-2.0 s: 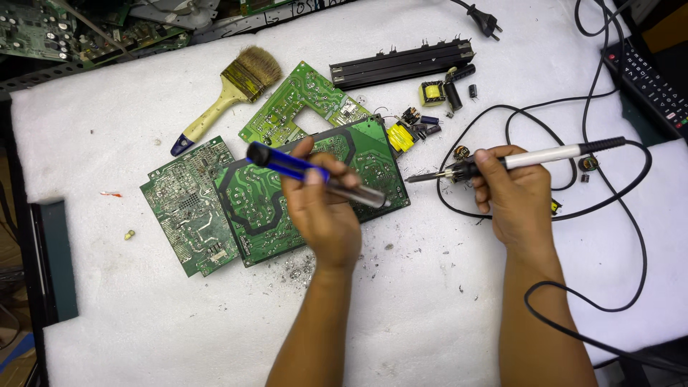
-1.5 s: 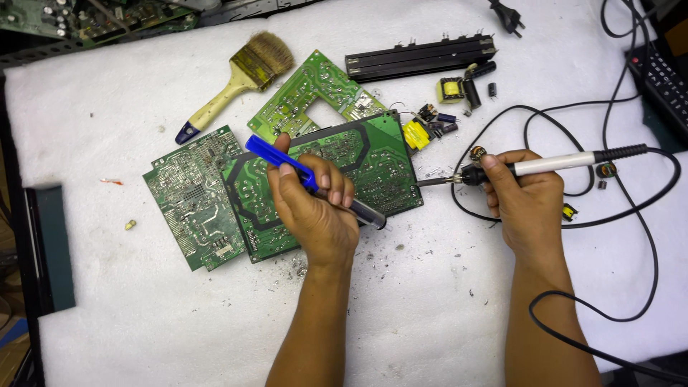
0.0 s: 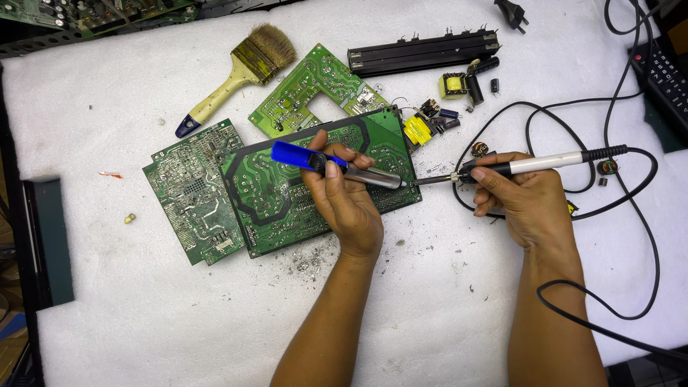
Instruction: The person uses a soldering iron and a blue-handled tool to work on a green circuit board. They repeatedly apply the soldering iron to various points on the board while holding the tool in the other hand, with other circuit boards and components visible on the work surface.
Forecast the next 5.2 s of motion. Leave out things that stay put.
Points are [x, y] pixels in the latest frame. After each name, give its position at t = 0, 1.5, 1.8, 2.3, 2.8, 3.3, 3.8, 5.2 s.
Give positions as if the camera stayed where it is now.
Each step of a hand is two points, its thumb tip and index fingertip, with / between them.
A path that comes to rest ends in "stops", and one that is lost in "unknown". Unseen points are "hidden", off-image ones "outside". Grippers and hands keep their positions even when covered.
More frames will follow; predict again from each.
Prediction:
blue and silver desoldering pump: [337, 168] [306, 176] [300, 168] [234, 180] [282, 192] [252, 185] [269, 168] [329, 145]
white and black soldering iron: [520, 167] [531, 164] [535, 161] [529, 151] [522, 165] [517, 154] [522, 159] [516, 159]
left hand: [330, 168]/[322, 137] [279, 155]/[273, 126] [261, 157]/[270, 129] [228, 181]/[187, 148] [246, 202]/[275, 155] [195, 197]/[255, 168] [247, 173]/[258, 138] [340, 143]/[324, 115]
right hand: [473, 169]/[476, 165] [490, 154]/[495, 159] [497, 149]/[502, 153] [518, 134]/[503, 153] [490, 151]/[488, 157] [491, 139]/[489, 145] [491, 145]/[490, 155] [467, 149]/[473, 152]

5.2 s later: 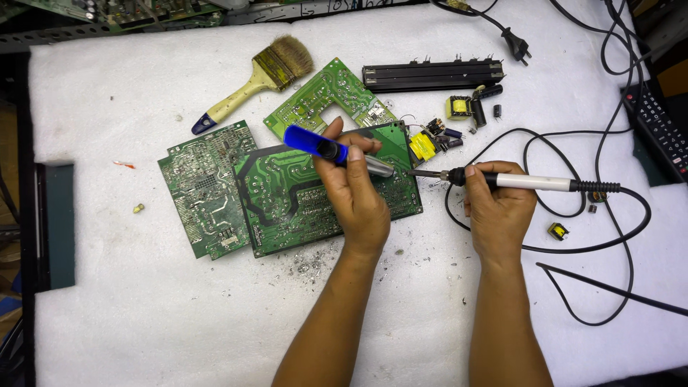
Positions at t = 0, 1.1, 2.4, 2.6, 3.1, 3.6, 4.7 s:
blue and silver desoldering pump: [342, 154] [355, 148] [309, 156] [312, 153] [341, 145] [352, 145] [335, 134]
left hand: [353, 153]/[340, 126] [366, 148]/[354, 120] [280, 139]/[259, 96] [281, 141]/[293, 99] [352, 145]/[338, 114] [366, 147]/[348, 114] [336, 136]/[340, 106]
right hand: [469, 168]/[474, 171] [471, 173]/[476, 175] [481, 165]/[480, 173] [480, 166]/[484, 172] [471, 171]/[473, 173] [464, 179]/[467, 179] [488, 169]/[487, 173]

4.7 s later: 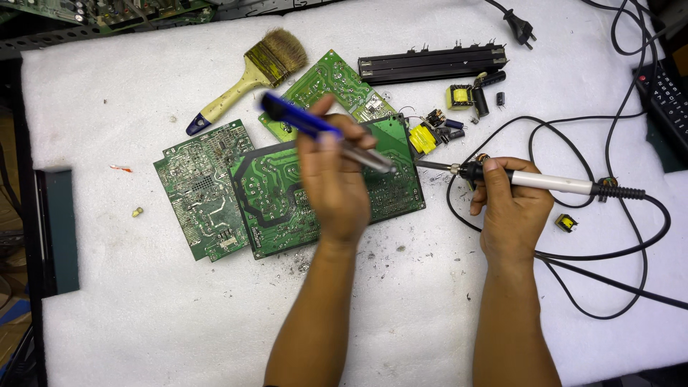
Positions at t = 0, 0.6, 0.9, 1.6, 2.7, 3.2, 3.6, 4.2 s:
blue and silver desoldering pump: [328, 132] [302, 153] [314, 147] [331, 142] [330, 141] [334, 142] [341, 141] [323, 136]
white and black soldering iron: [527, 180] [519, 181] [519, 178] [514, 177] [508, 178] [508, 178] [510, 181] [526, 175]
left hand: [329, 135]/[332, 103] [273, 137]/[272, 105] [281, 142]/[294, 109] [317, 144]/[319, 115] [321, 142]/[317, 115] [327, 142]/[321, 115] [337, 143]/[330, 113] [320, 137]/[316, 98]
right hand: [491, 163]/[489, 166] [481, 163]/[480, 168] [482, 160]/[481, 168] [481, 161]/[480, 167] [473, 168]/[477, 170] [471, 170]/[475, 170] [474, 176]/[483, 166] [531, 154]/[497, 163]

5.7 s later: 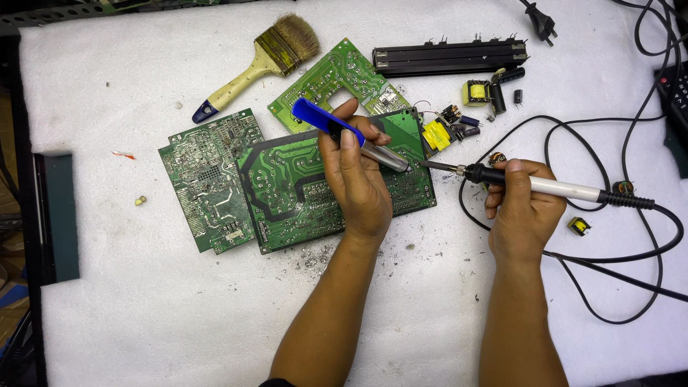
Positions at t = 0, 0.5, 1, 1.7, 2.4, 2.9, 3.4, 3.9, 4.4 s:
blue and silver desoldering pump: [353, 138] [355, 135] [358, 135] [393, 143] [320, 153] [323, 130] [349, 130] [357, 130] [358, 132]
white and black soldering iron: [533, 184] [528, 194] [522, 200] [558, 187] [539, 190] [534, 189] [533, 191] [523, 201] [517, 206]
left hand: [345, 137]/[350, 106] [357, 139]/[351, 105] [365, 140]/[352, 105] [410, 146]/[401, 111] [245, 151]/[328, 159] [301, 122]/[285, 84] [328, 125]/[333, 92] [350, 135]/[342, 95] [356, 133]/[345, 97]
right hand: [515, 161]/[504, 169] [502, 172]/[491, 176] [493, 179]/[484, 179] [542, 162]/[527, 167] [519, 166]/[505, 172] [514, 164]/[500, 171] [512, 167]/[502, 173] [493, 177]/[488, 181] [485, 179]/[482, 180]

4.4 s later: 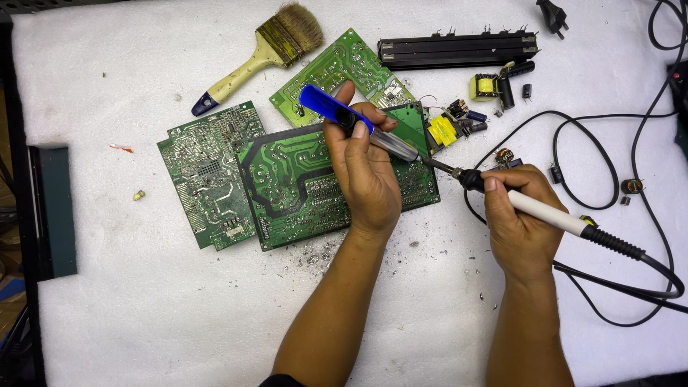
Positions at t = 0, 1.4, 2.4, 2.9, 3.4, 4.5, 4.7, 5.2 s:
blue and silver desoldering pump: [362, 127] [206, 177] [203, 156] [233, 159] [232, 160] [240, 134] [243, 133] [250, 129]
white and black soldering iron: [525, 204] [555, 177] [463, 167] [452, 168] [451, 165] [452, 165] [452, 166] [449, 171]
left hand: [360, 128]/[348, 90] [139, 176]/[185, 137] [200, 154]/[178, 122] [225, 165]/[218, 128] [226, 165]/[217, 130] [239, 137]/[224, 104] [243, 136]/[230, 103] [251, 131]/[238, 100]
right hand: [492, 176]/[488, 177] [551, 152]/[535, 160] [452, 150]/[435, 153] [439, 153]/[426, 154] [435, 150]/[422, 152] [433, 152]/[422, 151] [433, 151]/[422, 152] [422, 160]/[415, 158]

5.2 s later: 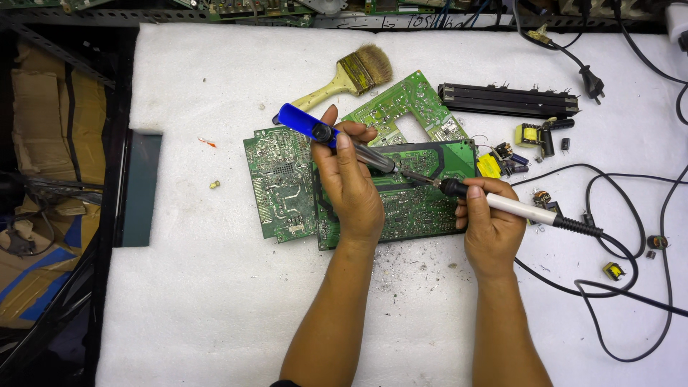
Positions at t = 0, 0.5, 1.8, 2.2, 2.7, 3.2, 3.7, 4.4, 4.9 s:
blue and silver desoldering pump: [339, 140] [339, 139] [311, 163] [305, 150] [322, 147] [322, 146] [330, 145] [351, 144] [363, 140]
white and black soldering iron: [498, 201] [493, 209] [506, 202] [502, 204] [500, 204] [500, 203] [499, 205] [500, 201] [522, 197]
left hand: [342, 141]/[333, 115] [343, 139]/[334, 113] [242, 178]/[323, 160] [286, 144]/[287, 116] [297, 142]/[314, 113] [294, 143]/[316, 114] [310, 142]/[322, 115] [350, 144]/[349, 117] [378, 144]/[382, 119]
right hand: [474, 188]/[466, 186] [469, 192]/[461, 189] [489, 184]/[479, 181] [484, 188]/[474, 185] [481, 187]/[470, 186] [483, 187]/[471, 186] [475, 189]/[465, 188] [480, 187]/[469, 185] [515, 182]/[496, 180]

